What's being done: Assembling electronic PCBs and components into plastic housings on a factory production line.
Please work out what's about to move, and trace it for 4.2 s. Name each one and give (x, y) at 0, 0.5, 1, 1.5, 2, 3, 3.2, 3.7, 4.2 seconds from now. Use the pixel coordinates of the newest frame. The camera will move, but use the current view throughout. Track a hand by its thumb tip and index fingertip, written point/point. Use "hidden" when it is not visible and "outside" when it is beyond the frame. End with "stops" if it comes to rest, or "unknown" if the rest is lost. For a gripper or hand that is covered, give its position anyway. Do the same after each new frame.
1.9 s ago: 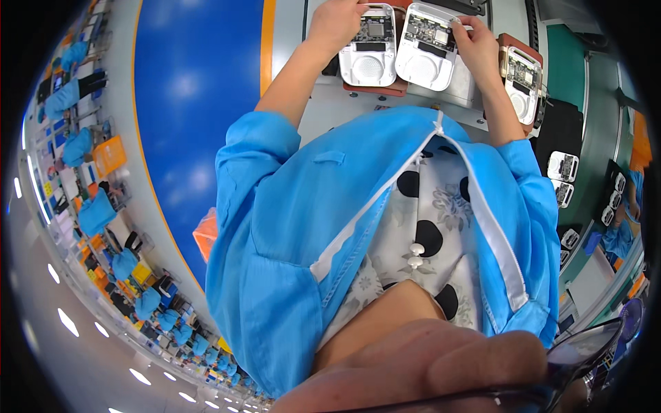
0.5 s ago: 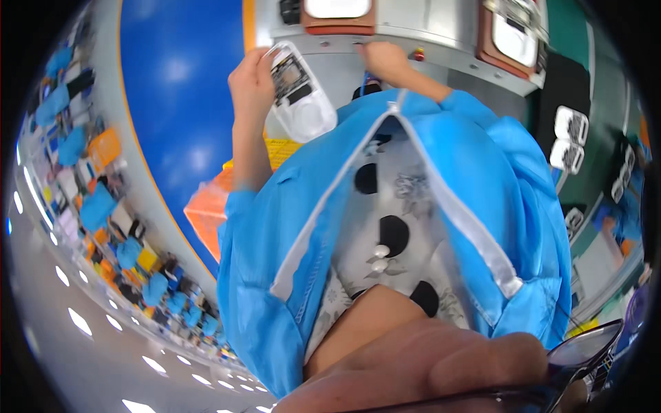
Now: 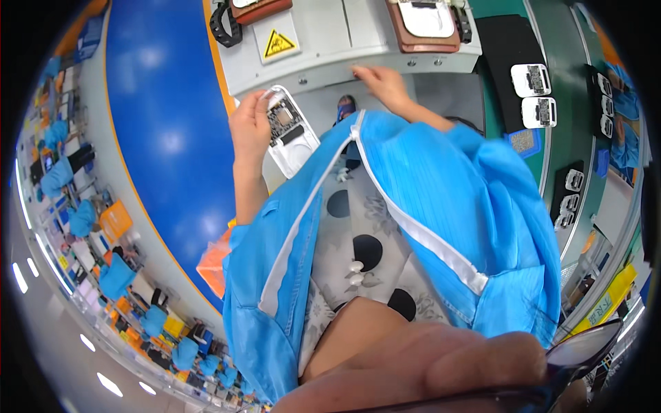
white housing with circuit board: (288, 130) (301, 96) (317, 56) (357, 27) (460, 29) (428, 6) outside stops
white housing with circuit board: (427, 15) (427, 15) (427, 15) (427, 15) outside (422, 40) (496, 26) (515, 50) (539, 53)
white housing with circuit board: (531, 80) (531, 80) (531, 80) (531, 80) (531, 80) (531, 80) (531, 80) (531, 80) (548, 88)
white housing with circuit board: (538, 112) (538, 112) (538, 112) (538, 112) (538, 112) (538, 112) (538, 112) (538, 112) (559, 120)
black rectangular tray: (514, 67) (514, 67) (514, 67) (514, 67) (514, 67) (514, 67) (514, 67) (508, 80) (530, 81)
left hand: (264, 97)/(269, 93) (285, 51)/(290, 50) (315, 9)/(319, 9) outside outside (422, 5)/(418, 1) (503, 6)/(502, 2) (519, 33)/(517, 23) (527, 37)/(522, 21)
right hand: (357, 70)/(362, 79) (403, 67)/(413, 80) (431, 66)/(426, 73) (430, 33)/(435, 33) (483, 6)/(481, 4) outside (525, 76)/(529, 72) (524, 125)/(523, 134) (544, 127)/(543, 131)

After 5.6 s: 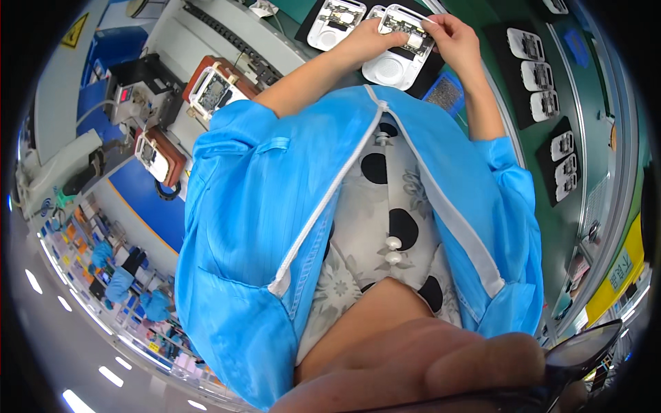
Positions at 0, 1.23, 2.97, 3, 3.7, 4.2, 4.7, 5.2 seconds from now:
white housing with circuit board: (152, 157) (152, 157) (206, 190) (205, 191) (253, 140) (425, 55) stops
white housing with circuit board: (398, 47) (308, 65) (179, 159) (179, 159) (178, 181) stops
small blue tray of screws: (445, 94) (445, 94) (445, 94) (445, 94) (445, 94) (445, 94) (447, 101) (521, 64)
left hand: (410, 42)/(410, 33) (304, 56)/(313, 49) (187, 172)/(186, 169) (187, 172)/(186, 169) (260, 89)/(258, 75) (341, 72)/(337, 54) (367, 61)/(366, 52) (373, 45)/(376, 40)
right hand: (426, 26)/(428, 25) (329, 47)/(325, 45) (175, 143)/(173, 137) (174, 144)/(173, 137) (296, 87)/(296, 83) (457, 53)/(469, 54) (469, 100)/(462, 93) (533, 67)/(522, 51)

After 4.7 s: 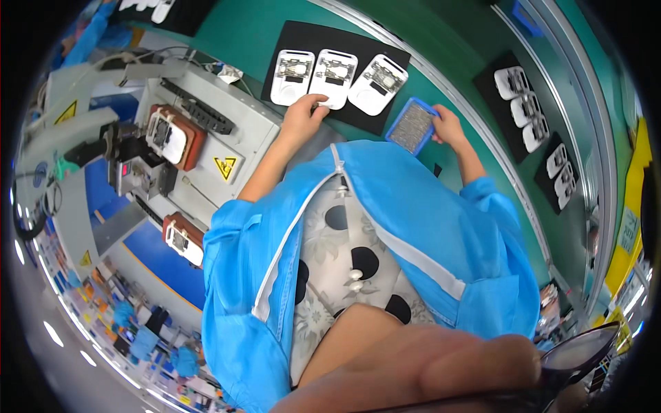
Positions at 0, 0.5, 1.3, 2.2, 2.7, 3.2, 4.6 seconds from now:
white housing with circuit board: (378, 85) (378, 85) (378, 85) (378, 85) (384, 84) (365, 85) (365, 85)
white housing with circuit board: (333, 78) (333, 78) (333, 78) (333, 78) (333, 78) (326, 95) (258, 150)
small blue tray of screws: (412, 127) (442, 71) hidden hidden hidden hidden hidden
left hand: (328, 108)/(327, 99) (329, 91)/(332, 85) (328, 94)/(329, 88) (323, 114)/(324, 109) (325, 115)/(326, 109) (322, 89)/(307, 74) (244, 149)/(251, 144)
right hand: (439, 118)/(432, 112) (478, 66)/(463, 52) unknown

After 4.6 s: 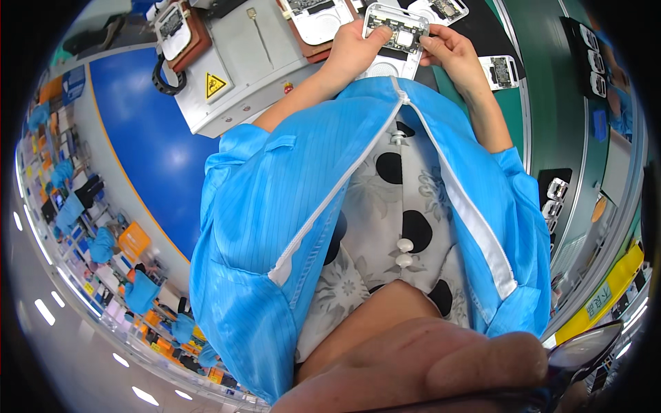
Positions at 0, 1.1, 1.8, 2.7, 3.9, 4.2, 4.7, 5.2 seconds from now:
white housing with circuit board: (318, 15) (318, 15) (318, 15) (318, 15) (299, 14) (272, 21) (327, 59) (404, 42)
white housing with circuit board: (393, 43) (361, 54) (363, 55) (355, 51) (364, 13) (340, 5) outside (292, 10)
left hand: (388, 30)/(390, 32) (347, 37)/(364, 43) (352, 49)/(365, 53) (358, 49)/(368, 43) outside outside (299, 16)/(296, 14) (416, 5)/outside
right hand: (422, 40)/(418, 30) (389, 44)/(386, 36) (390, 48)/(386, 37) (357, 57)/(348, 34) outside outside outside (435, 17)/(435, 13)

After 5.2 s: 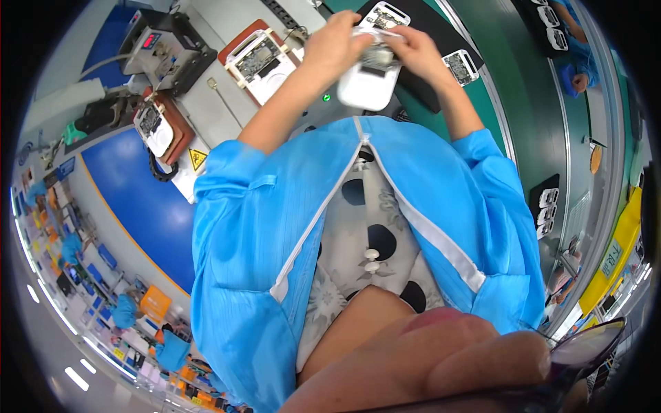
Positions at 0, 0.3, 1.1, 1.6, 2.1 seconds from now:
white housing with circuit board: (370, 70) (421, 49) (440, 54) stops
white housing with circuit board: (383, 20) (383, 20) (426, 8) outside (264, 68)
left hand: (372, 36)/(363, 23) (390, 56)/(387, 41) (281, 149)/(260, 143) (287, 156)/(263, 149) (272, 166)/(264, 158)
right hand: (391, 39)/(390, 34) (440, 33)/(448, 31) outside outside (289, 8)/(295, 6)

